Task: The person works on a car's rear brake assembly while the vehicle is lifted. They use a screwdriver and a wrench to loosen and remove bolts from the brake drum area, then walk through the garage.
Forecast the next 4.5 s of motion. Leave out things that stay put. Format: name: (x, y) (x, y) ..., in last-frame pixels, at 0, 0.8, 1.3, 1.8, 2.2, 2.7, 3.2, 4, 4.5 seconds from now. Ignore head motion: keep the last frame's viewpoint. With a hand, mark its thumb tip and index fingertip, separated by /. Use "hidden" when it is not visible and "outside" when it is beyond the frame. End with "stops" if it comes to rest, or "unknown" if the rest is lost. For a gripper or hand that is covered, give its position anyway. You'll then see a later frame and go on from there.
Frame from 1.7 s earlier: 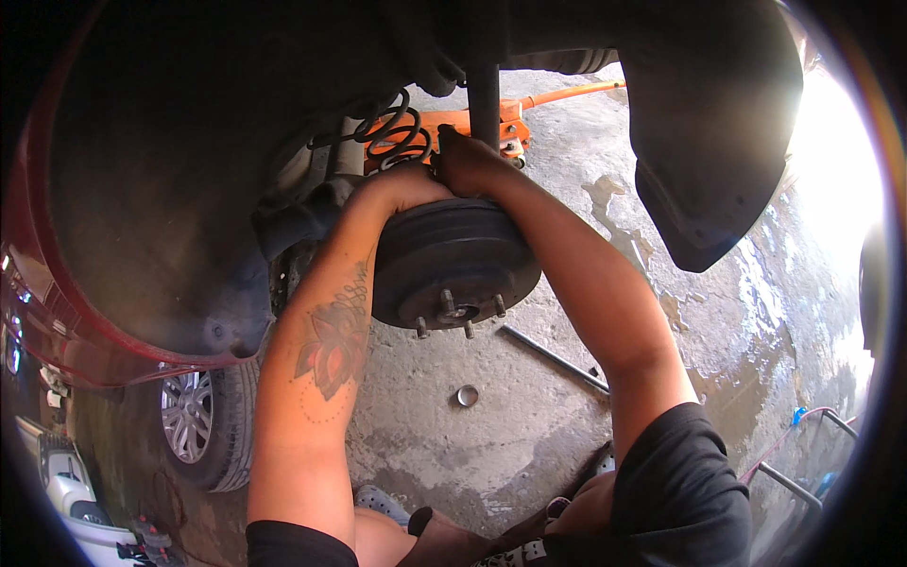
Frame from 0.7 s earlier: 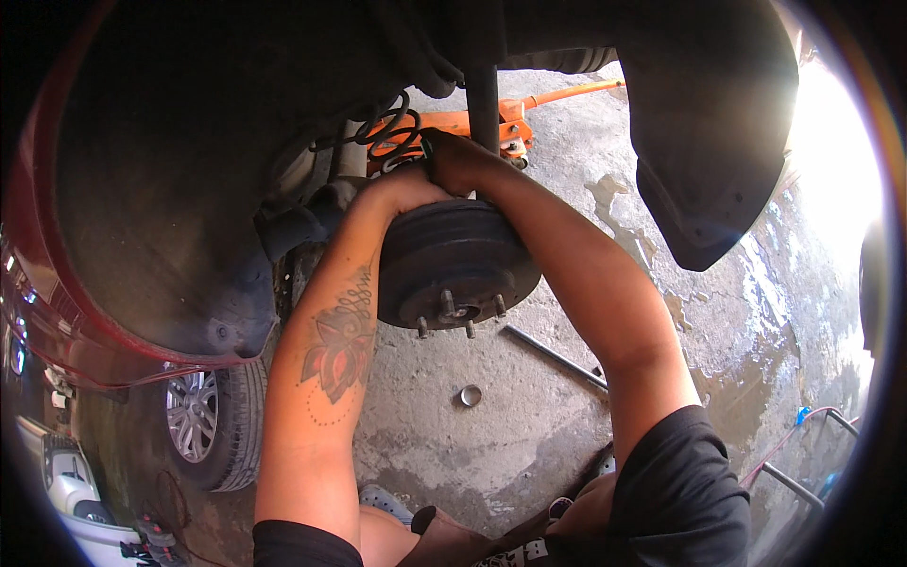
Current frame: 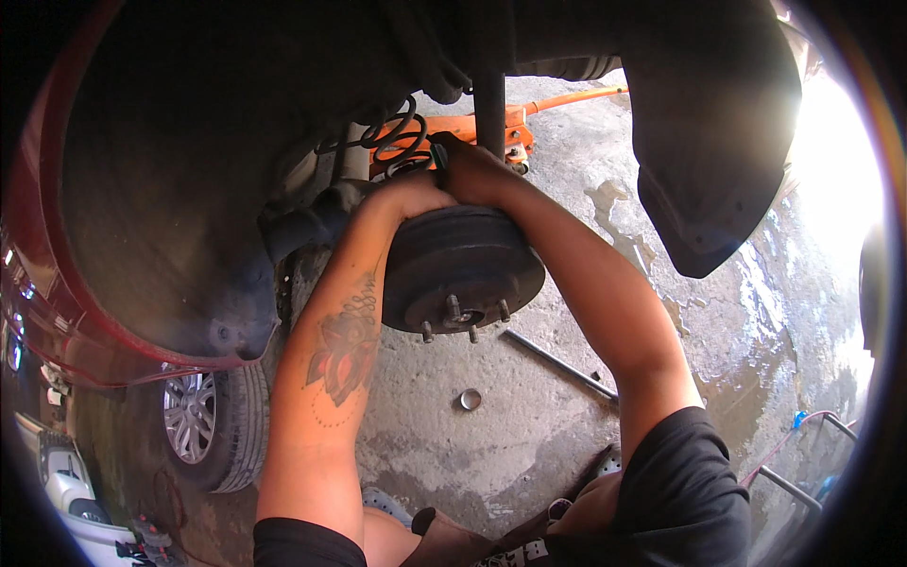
left hand: (455, 211)/(447, 171) (456, 211)/(441, 174) (454, 208)/(432, 173) (450, 206)/(439, 180) (453, 207)/(439, 180) (445, 208)/(442, 181) (443, 205)/(440, 178) (451, 214)/(441, 196) (451, 208)/(442, 180)
right hand: (434, 177)/(433, 139) (437, 148)/(451, 116) (439, 176)/(445, 160) (436, 175)/(445, 139) (438, 176)/(447, 144) (436, 175)/(448, 135) (436, 171)/(446, 129) (438, 176)/(455, 144) (436, 176)/(439, 155)

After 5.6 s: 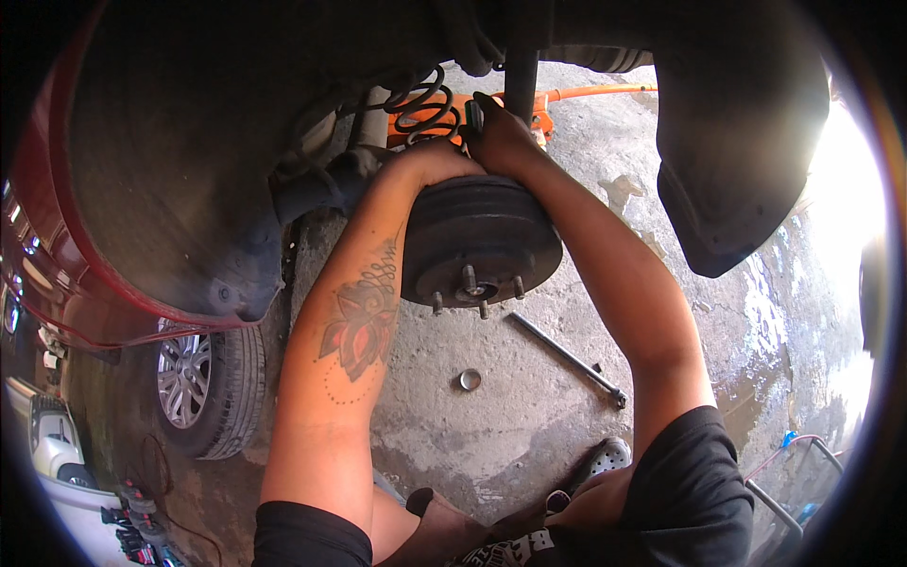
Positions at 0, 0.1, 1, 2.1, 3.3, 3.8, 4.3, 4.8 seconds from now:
left hand: (479, 180)/(460, 155) (474, 182)/(457, 156) (463, 184)/(457, 167) (457, 170)/(455, 164) (452, 179)/(453, 164) (455, 177)/(454, 165) (459, 177)/(461, 167) (462, 172)/(462, 160)
right hand: (454, 135)/(474, 95) (455, 134)/(475, 95) (425, 155)/(436, 123) (423, 150)/(420, 139) (422, 148)/(449, 113) (443, 146)/(456, 131) (445, 146)/(467, 108) (446, 142)/(466, 108)

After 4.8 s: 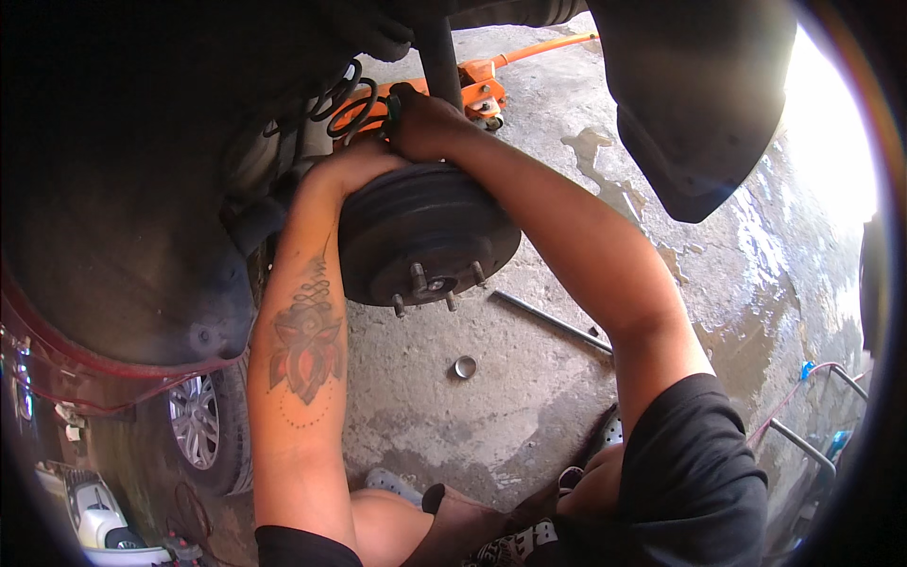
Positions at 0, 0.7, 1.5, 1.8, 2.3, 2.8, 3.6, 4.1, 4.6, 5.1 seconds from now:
right hand: (382, 135)/(398, 95) (378, 136)/(397, 101) (379, 125)/(397, 97) (380, 134)/(397, 94) (390, 133)/(392, 99) (392, 138)/(395, 94) (387, 135)/(408, 111) (390, 134)/(407, 111) (389, 140)/(402, 115) (383, 138)/(401, 106)

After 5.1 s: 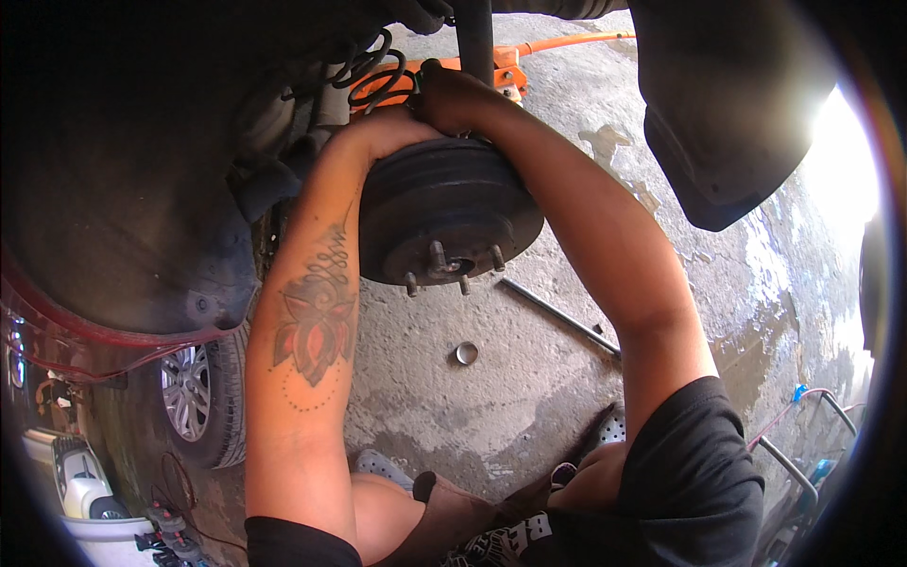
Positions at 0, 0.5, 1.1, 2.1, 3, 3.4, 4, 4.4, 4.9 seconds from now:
right hand: (405, 111)/(427, 82) (406, 111)/(424, 84) (407, 111)/(425, 82) (401, 111)/(429, 74) (418, 109)/(443, 69) (420, 106)/(437, 61) (408, 98)/(427, 42) (409, 86)/(401, 43) (410, 82)/(404, 47)

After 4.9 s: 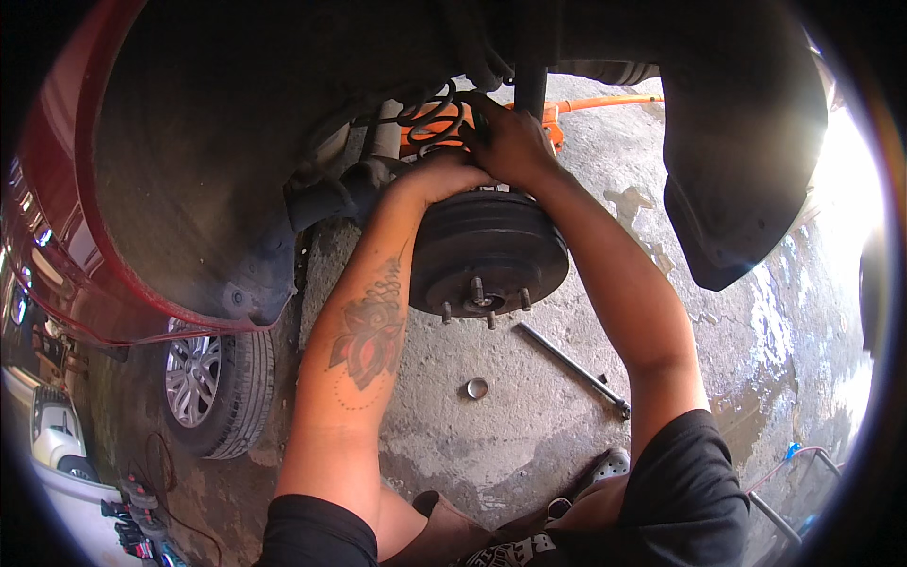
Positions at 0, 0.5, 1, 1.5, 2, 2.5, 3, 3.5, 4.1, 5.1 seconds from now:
green-handled screwdriver: (480, 128) (503, 121) (520, 93) (510, 121) (547, 401) (547, 410) hidden hidden hidden hidden
left hand: (487, 182)/(486, 165) (407, 201)/(389, 185) (454, 322)/(459, 333) (408, 279)/(425, 259) (420, 276)/(443, 263) (454, 262)/(488, 267) (476, 336)/(497, 369) (170, 501)/(205, 520) unknown
right hand: (467, 133)/(465, 100) (478, 112)/(481, 79) (487, 50)/(488, 7) (461, 99)/(461, 44) (528, 423)/(507, 420) (545, 418)/(535, 413) (497, 439)/(493, 417) (171, 479)/(203, 460) (109, 405)/(121, 407) (79, 496)/(86, 494)

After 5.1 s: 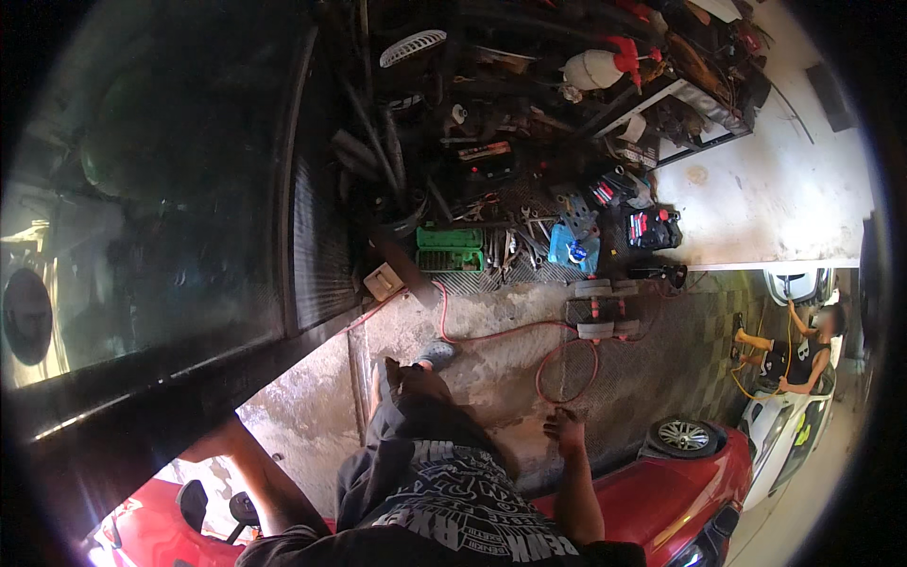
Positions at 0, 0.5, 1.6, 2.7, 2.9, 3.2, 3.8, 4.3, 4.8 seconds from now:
left hand: (159, 437)/(146, 399) (158, 446)/(138, 408) (222, 401)/(205, 364) (578, 353)/(563, 352) (634, 324)/(624, 323) (722, 338)/(716, 334) (770, 379)/(767, 375) (784, 383)/(781, 381) (789, 382)/(787, 379)
right hand: (558, 412)/(556, 409) (555, 396)/(551, 395) (588, 443)/(583, 441) (625, 471)/(618, 468) (648, 459)/(641, 457) (680, 452)/(674, 452) (715, 434)/(710, 433) (741, 429)/(739, 428) (753, 426)/(752, 425)

